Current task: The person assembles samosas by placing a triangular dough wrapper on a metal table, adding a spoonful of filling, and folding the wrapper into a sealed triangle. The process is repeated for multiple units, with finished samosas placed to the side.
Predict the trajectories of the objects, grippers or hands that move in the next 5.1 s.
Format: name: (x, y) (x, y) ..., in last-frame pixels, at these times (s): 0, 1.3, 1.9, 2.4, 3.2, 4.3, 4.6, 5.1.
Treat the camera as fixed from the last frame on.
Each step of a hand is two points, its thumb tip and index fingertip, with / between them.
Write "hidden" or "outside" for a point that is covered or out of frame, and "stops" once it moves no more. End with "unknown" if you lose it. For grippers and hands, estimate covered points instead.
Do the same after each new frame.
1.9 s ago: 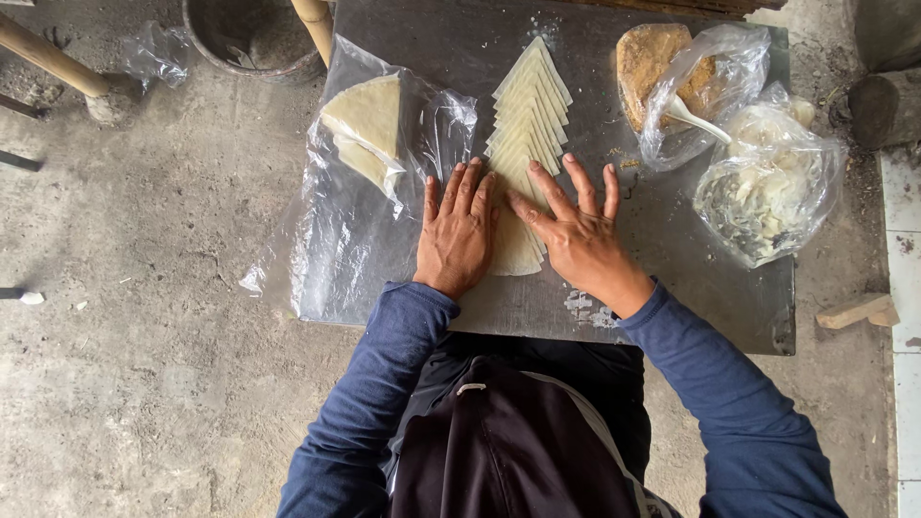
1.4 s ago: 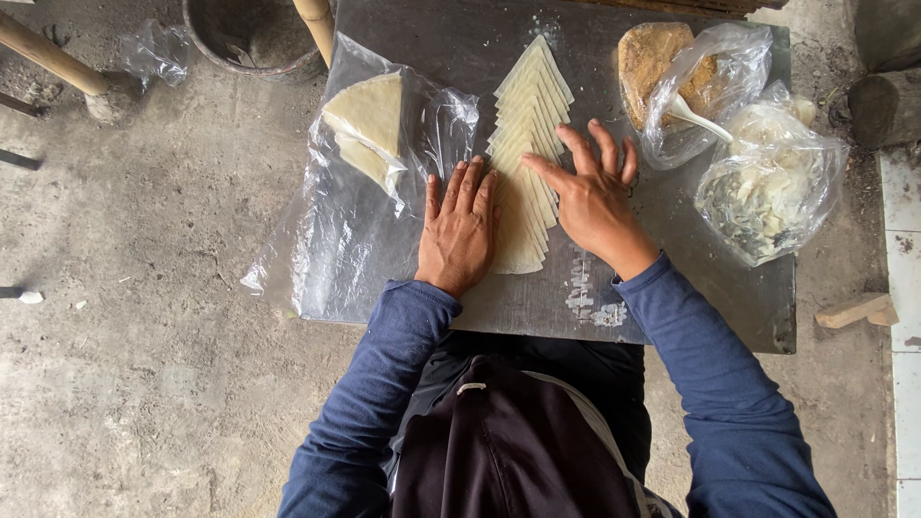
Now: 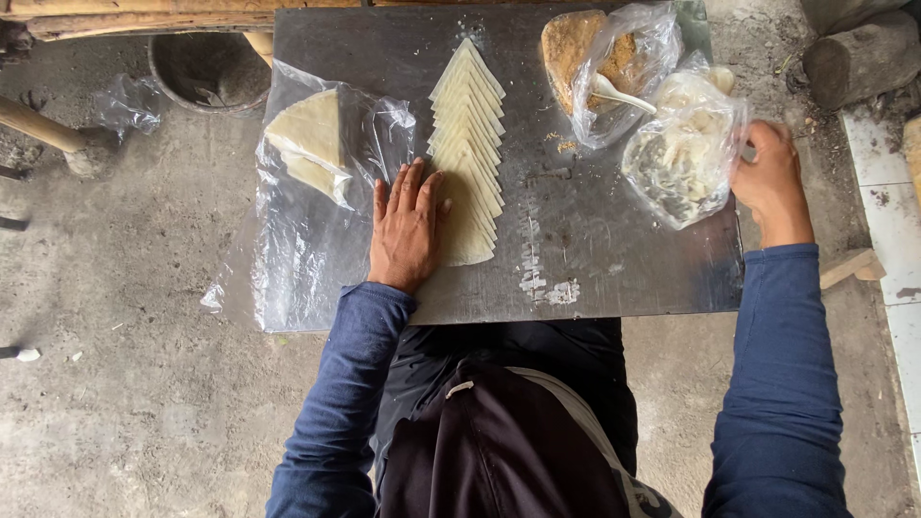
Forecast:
left hand: (447, 201)/(435, 169) (447, 203)/(438, 171) (447, 203)/(439, 173) (449, 205)/(438, 174) (450, 207)/(442, 173) (451, 204)/(440, 167) (459, 191)/(451, 162) (464, 164)/(455, 121)
right hand: (723, 148)/(732, 139) (710, 167)/(696, 139) (701, 151)/(700, 137) (738, 143)/(736, 120) (700, 188)/(695, 176) (530, 200)/(518, 162) (497, 183)/(485, 145) (504, 183)/(484, 154)

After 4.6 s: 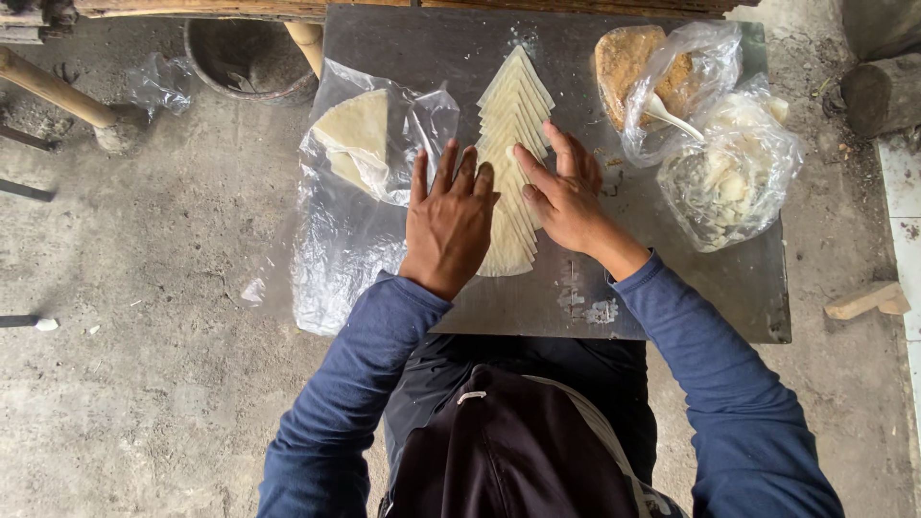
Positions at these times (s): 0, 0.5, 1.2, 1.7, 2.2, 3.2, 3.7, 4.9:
left hand: (489, 198)/(482, 167) (492, 169)/(486, 125) (495, 172)/(488, 126) (493, 169)/(490, 126) stops
right hand: (526, 190)/(516, 152) (532, 191)/(514, 160) (552, 179)/(507, 158) (560, 143)/(516, 115) (559, 160)/(508, 147) (534, 139)/(519, 128) (548, 113)/(534, 114) (565, 143)/(525, 123)

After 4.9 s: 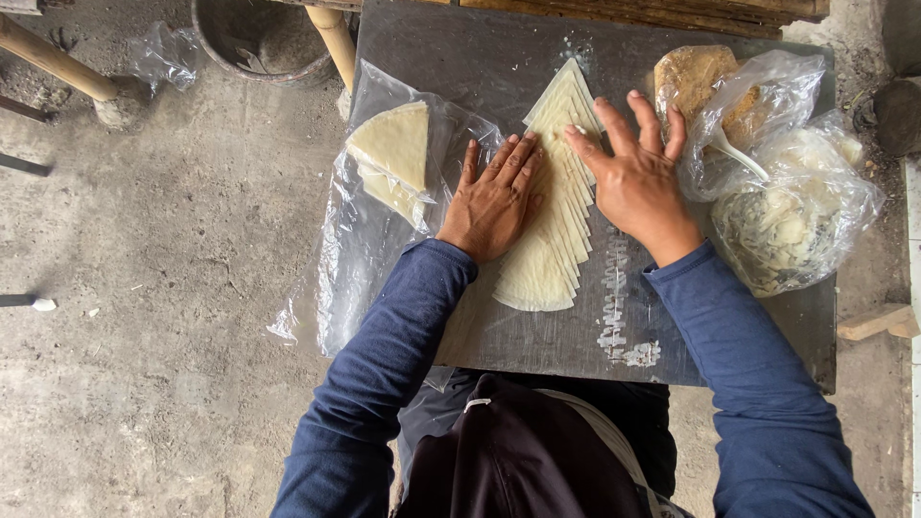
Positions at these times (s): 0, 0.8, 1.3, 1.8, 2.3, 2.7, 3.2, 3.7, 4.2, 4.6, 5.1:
right hand: (610, 164)/(569, 139) (605, 151)/(555, 126) (610, 161)/(556, 137) (624, 138)/(566, 133) (622, 146)/(559, 137) (632, 119)/(572, 92) (604, 75)/(560, 124) (593, 80)/(571, 83) (614, 133)/(560, 108) (627, 118)/(565, 88) (622, 96)/(581, 54)

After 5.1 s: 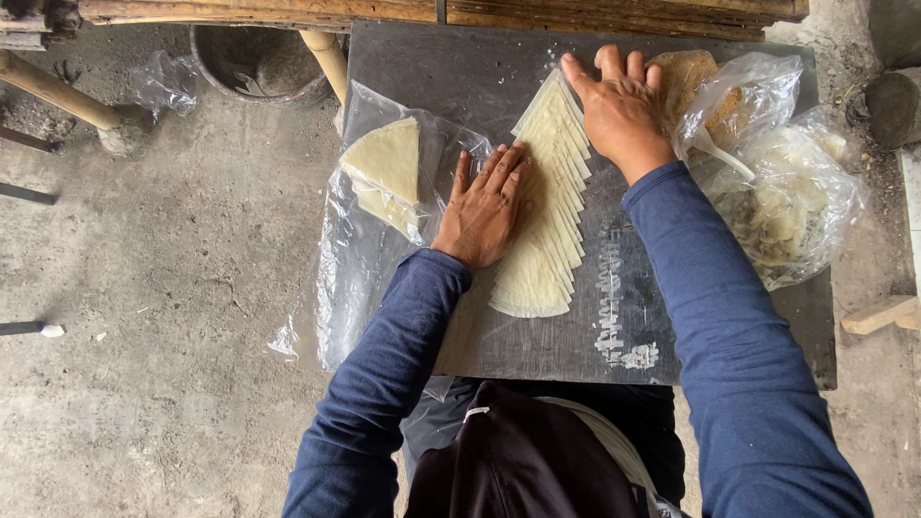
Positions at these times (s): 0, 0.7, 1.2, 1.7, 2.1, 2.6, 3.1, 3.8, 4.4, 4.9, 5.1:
left hand: (526, 201)/(524, 156) (529, 201)/(517, 149) (538, 206)/(523, 174) (532, 156)/(521, 127) (516, 153)/(512, 118) (526, 159)/(523, 122) stops
right hand: (609, 99)/(566, 60) (806, 256)/(775, 217) (775, 259)/(763, 222) (796, 252)/(762, 235) (682, 203)/(655, 181) (594, 139)/(553, 110) (611, 133)/(551, 115) (608, 113)/(552, 102) (596, 97)/(552, 78) (596, 108)/(541, 72) (615, 132)/(565, 104)

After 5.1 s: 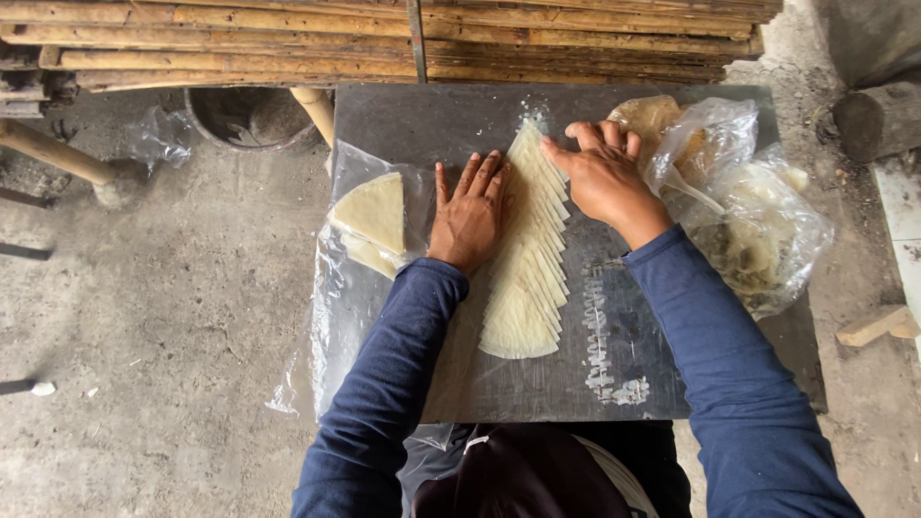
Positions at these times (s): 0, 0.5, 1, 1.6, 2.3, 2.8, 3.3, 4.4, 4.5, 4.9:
triangular dough wrapper: hidden hidden hidden hidden hidden hidden (530, 310) (521, 269) (538, 255) (633, 235)
left hand: (507, 197)/(502, 162) (506, 190)/(502, 148) (519, 166)/(515, 142) (529, 348)/(521, 306) (533, 349)/(519, 309) (538, 353)/(520, 307) (539, 352)/(519, 306) (505, 352)/(500, 325) (508, 351)/(500, 322) (514, 351)/(504, 321)
right hand: (590, 169)/(542, 147) (600, 293)/(572, 266) (580, 360)/(584, 320) (535, 303)/(522, 259) (549, 286)/(525, 259) (575, 288)/(574, 233) (556, 345)/(553, 276) (538, 263)/(533, 228) (553, 240)/(552, 205) (652, 217)/(672, 184)

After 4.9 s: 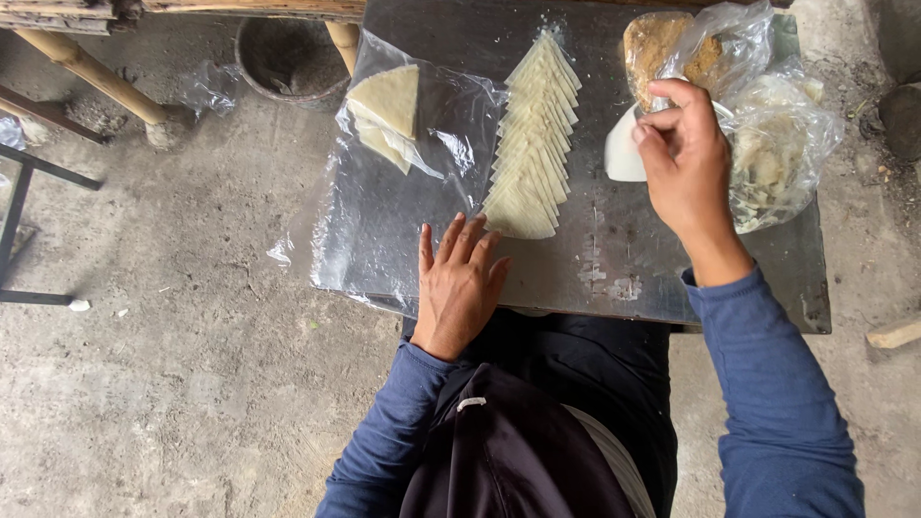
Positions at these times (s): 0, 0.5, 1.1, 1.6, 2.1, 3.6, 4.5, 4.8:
white plastic spoon: (700, 101) (700, 101) (700, 101) (698, 85) (701, 78) (619, 263) (691, 93) (694, 96)
triangular dough wrapper: (625, 150) (602, 240) (601, 255) stops
left hand: (505, 260)/(497, 228) (561, 260)/(551, 235) (561, 263)/(557, 246) (563, 264)/(556, 246) (564, 263)/(555, 249) (562, 260)/(554, 247) (566, 258)/(558, 248) (574, 259)/(569, 246)
right hand: (643, 131)/(660, 92) (600, 282)/(579, 256) (717, 151)/(737, 110) (713, 101)/(717, 85) (715, 90)/(708, 87) (650, 286)/(643, 281) (681, 128)/(701, 79) (778, 184)/(763, 153)

